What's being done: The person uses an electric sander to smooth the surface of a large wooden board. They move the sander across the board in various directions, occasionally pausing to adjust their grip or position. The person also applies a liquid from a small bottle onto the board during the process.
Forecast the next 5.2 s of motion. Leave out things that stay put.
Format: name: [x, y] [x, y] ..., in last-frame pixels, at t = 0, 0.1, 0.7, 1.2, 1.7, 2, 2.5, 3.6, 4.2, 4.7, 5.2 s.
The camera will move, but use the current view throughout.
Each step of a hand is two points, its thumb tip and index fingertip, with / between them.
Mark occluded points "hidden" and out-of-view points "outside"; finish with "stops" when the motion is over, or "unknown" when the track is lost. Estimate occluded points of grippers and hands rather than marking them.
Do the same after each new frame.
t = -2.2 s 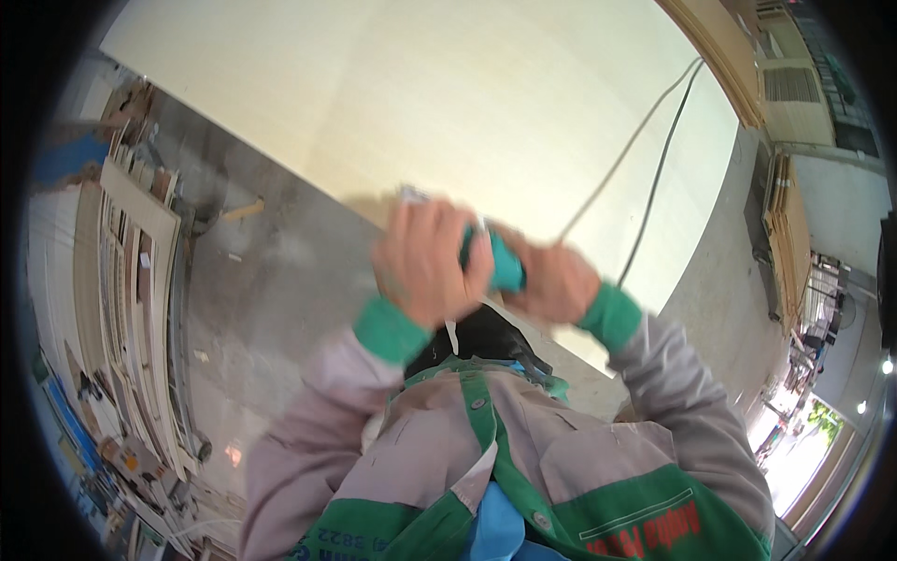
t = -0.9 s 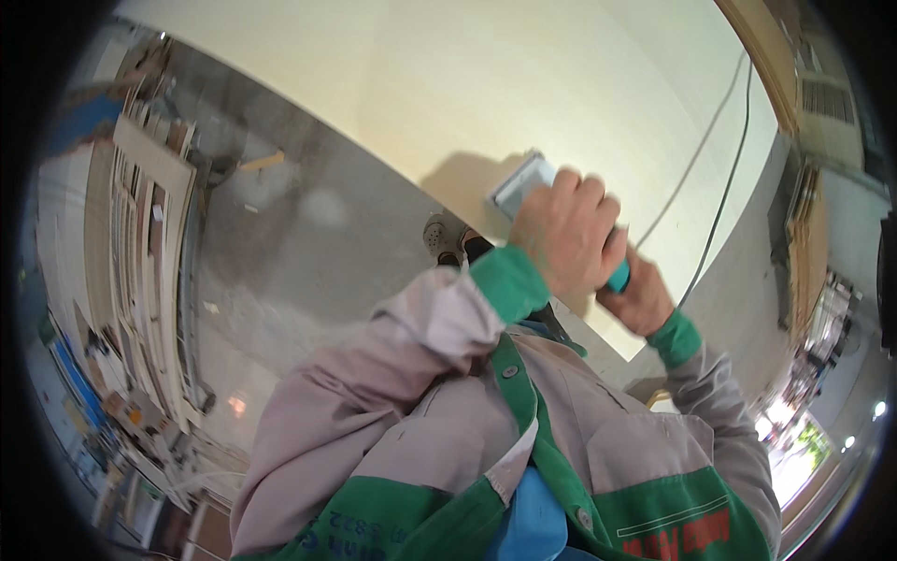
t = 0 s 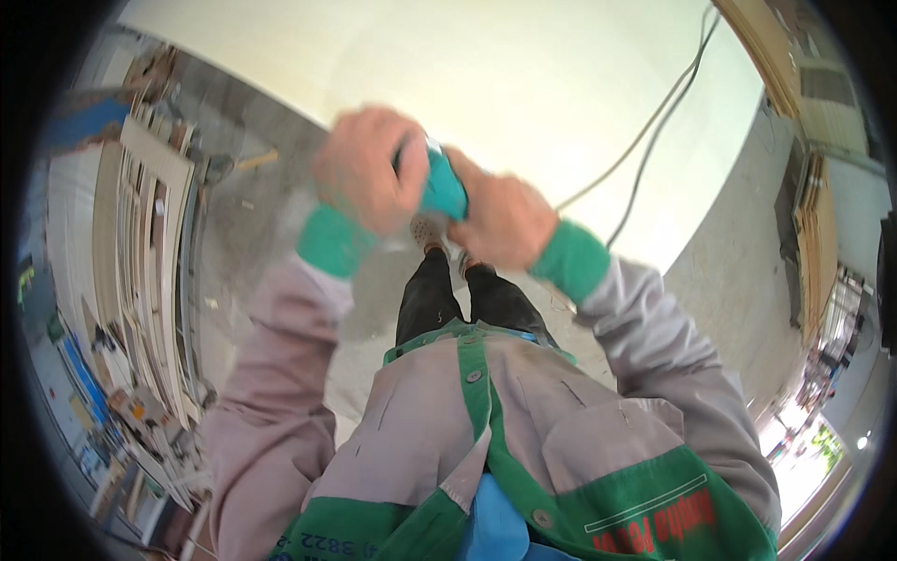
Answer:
teal electric sander: [437, 185] [500, 226] [583, 237] [299, 104] outside [352, 82] outside [570, 107] [242, 70] [295, 75] [291, 77]
left hand: [418, 137]/[414, 133] [497, 179]/[493, 173] [620, 229]/[616, 218] [274, 74]/[283, 70] outside [362, 41]/[360, 36] outside [622, 111]/[609, 90] [231, 36]/[230, 34] [283, 31]/[281, 28] [295, 23]/[301, 27]
right hand: [457, 223]/[454, 165] [510, 261]/[516, 196] [599, 288]/[612, 226] [324, 136]/[330, 93] outside [360, 143]/[408, 83] outside [597, 173]/[601, 144] [241, 87]/[256, 58] [302, 99]/[316, 65] [295, 108]/[313, 89]

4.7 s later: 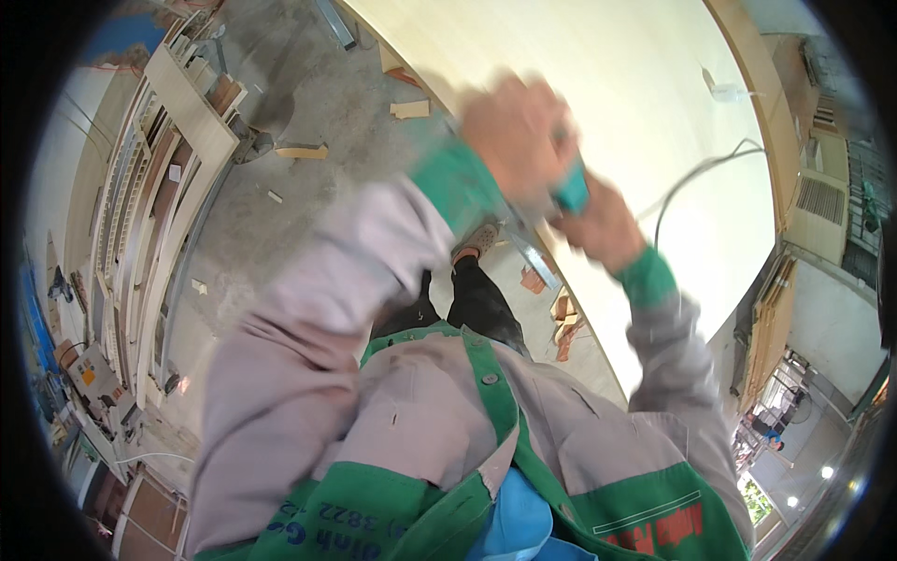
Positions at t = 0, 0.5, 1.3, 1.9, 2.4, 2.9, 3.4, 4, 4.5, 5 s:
teal electric sander: [549, 185] [546, 185] [563, 304] [630, 335] [671, 48] [581, 87] [711, 214] [727, 198] [625, 81] [629, 90]
small translucent plastic bottle: [727, 93] [727, 93] [727, 93] [727, 93] [727, 93] [727, 93] [727, 93] [757, 99] [696, 303] [686, 302]
left hand: [565, 134]/[551, 118] [593, 150]/[576, 140] [567, 285]/[557, 273] [648, 325]/[647, 306] [512, 112]/[507, 64] [450, 79]/[450, 29] [692, 85]/[690, 41] [754, 106]/[745, 80] [677, 309]/[689, 297] [664, 274]/[685, 256]
right hand: [556, 222]/[554, 174] [557, 234]/[560, 210] [570, 341]/[578, 289] [617, 355]/[665, 308] [667, 47]/[701, 34] [571, 134]/[610, 80] [702, 228]/[737, 230] [716, 203]/[749, 213] [599, 94]/[629, 56] [614, 87]/[636, 78]

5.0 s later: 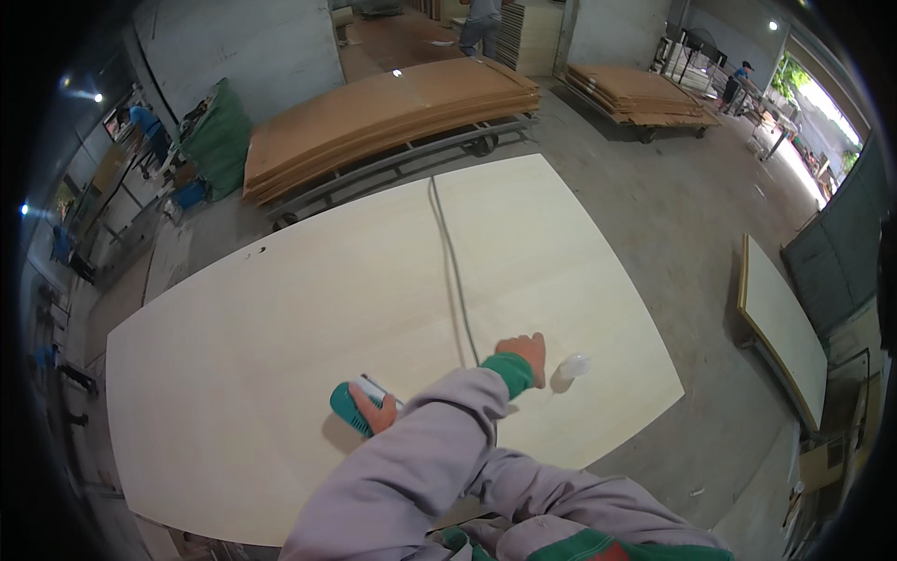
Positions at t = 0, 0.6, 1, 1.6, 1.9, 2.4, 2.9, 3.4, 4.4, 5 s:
teal electric sander: [362, 407] [238, 458] [230, 529] [385, 526] [328, 540] [222, 528] [299, 552] [393, 531] [350, 518] [251, 423]
left hand: [542, 387]/[535, 339] [218, 425]/[224, 434] [206, 516]/[215, 526] [396, 516]/[378, 512] [316, 527]/[314, 532] [167, 517]/[174, 519] [258, 534]/[266, 541] [393, 525]/[386, 530] [353, 521]/[345, 516] [218, 377]/[224, 381]
right hand: [358, 428]/[352, 391] [244, 474]/[233, 453] [234, 545]/[220, 533] [418, 543]/[400, 525] [372, 547]/[342, 532] [202, 536]/[190, 523] [310, 555]/[283, 542] [447, 538]/[415, 519] [398, 541]/[377, 515] [242, 429]/[242, 405]

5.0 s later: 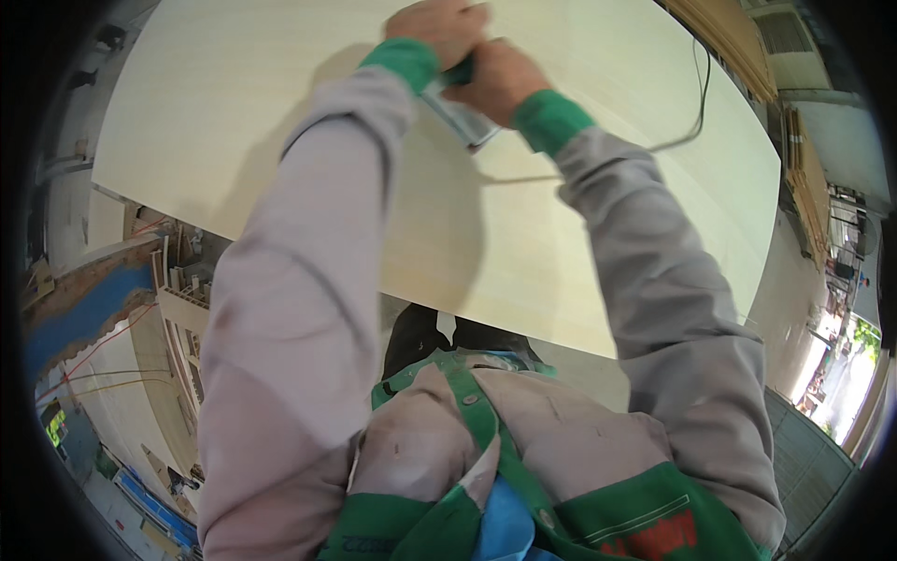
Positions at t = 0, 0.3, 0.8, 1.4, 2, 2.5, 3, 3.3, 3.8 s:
teal electric sander: [460, 95] [292, 210] [396, 43] [545, 217] [210, 238] [140, 157] [227, 221] [400, 274] [244, 230]
left hand: [474, 12]/[452, 22] [268, 172]/[272, 183] [320, 236]/[298, 259] [358, 255]/[365, 250] [257, 291]/[279, 282] [199, 303]/[211, 297] [201, 166]/[208, 179] [463, 299]/[435, 272] [246, 224]/[245, 225]
right hand: [449, 93]/[468, 65] [304, 233]/[284, 206] [402, 51]/outside [567, 249]/[570, 175] [231, 259]/[193, 200] [105, 197]/[93, 168] [225, 235]/[222, 198] [437, 327]/[430, 283] [282, 280]/[272, 236]

